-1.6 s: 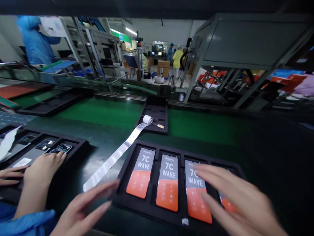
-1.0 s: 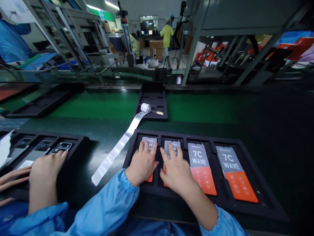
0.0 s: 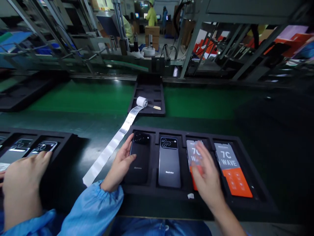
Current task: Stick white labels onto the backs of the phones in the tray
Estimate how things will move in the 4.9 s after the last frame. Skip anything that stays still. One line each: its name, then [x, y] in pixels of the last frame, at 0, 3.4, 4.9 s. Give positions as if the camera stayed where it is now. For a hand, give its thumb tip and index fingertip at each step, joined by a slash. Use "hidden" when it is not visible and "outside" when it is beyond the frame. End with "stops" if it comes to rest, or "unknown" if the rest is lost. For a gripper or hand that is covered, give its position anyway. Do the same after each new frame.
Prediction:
black foam tray of unlabelled phones: [184, 165] [184, 171] [167, 163]
left hand: [137, 153]/[132, 135] [126, 171]/[122, 158] [147, 171]/[143, 150]
right hand: [193, 162]/[193, 146] [224, 153]/[215, 143] unknown

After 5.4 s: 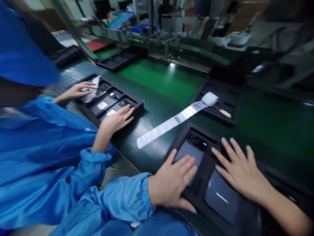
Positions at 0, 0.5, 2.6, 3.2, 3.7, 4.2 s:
black foam tray of labelled phones: [105, 104] [105, 104] [130, 110] [130, 111] [130, 114] [131, 117]
left hand: [199, 215]/[197, 167] [195, 214]/[198, 166] [140, 147]/[142, 143] [138, 132]/[137, 123] [139, 134]/[139, 124] [123, 121]/[129, 115]
right hand: [216, 165]/[211, 150] outside/[224, 223] [165, 117]/[166, 117] [162, 115]/[164, 115] [159, 126]/[162, 109] [149, 146]/[146, 118]

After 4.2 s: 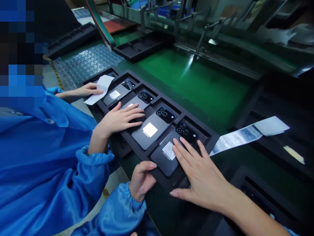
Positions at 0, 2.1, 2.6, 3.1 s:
black foam tray of labelled phones: [145, 125] outside outside outside
left hand: [136, 136]/[144, 128] [200, 228]/[195, 182] outside/[242, 233] outside

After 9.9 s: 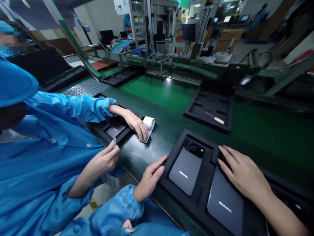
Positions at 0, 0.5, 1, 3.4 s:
roll of white labels with trailing strip: [149, 123] [148, 125] [175, 122] [204, 102]
left hand: [163, 167]/[166, 157] [148, 136]/[144, 115] [178, 131]/[180, 120] [213, 91]/[211, 88]
right hand: [222, 161]/[220, 147] [221, 161]/[220, 148] [224, 148]/[228, 130] [202, 142]/[195, 136]

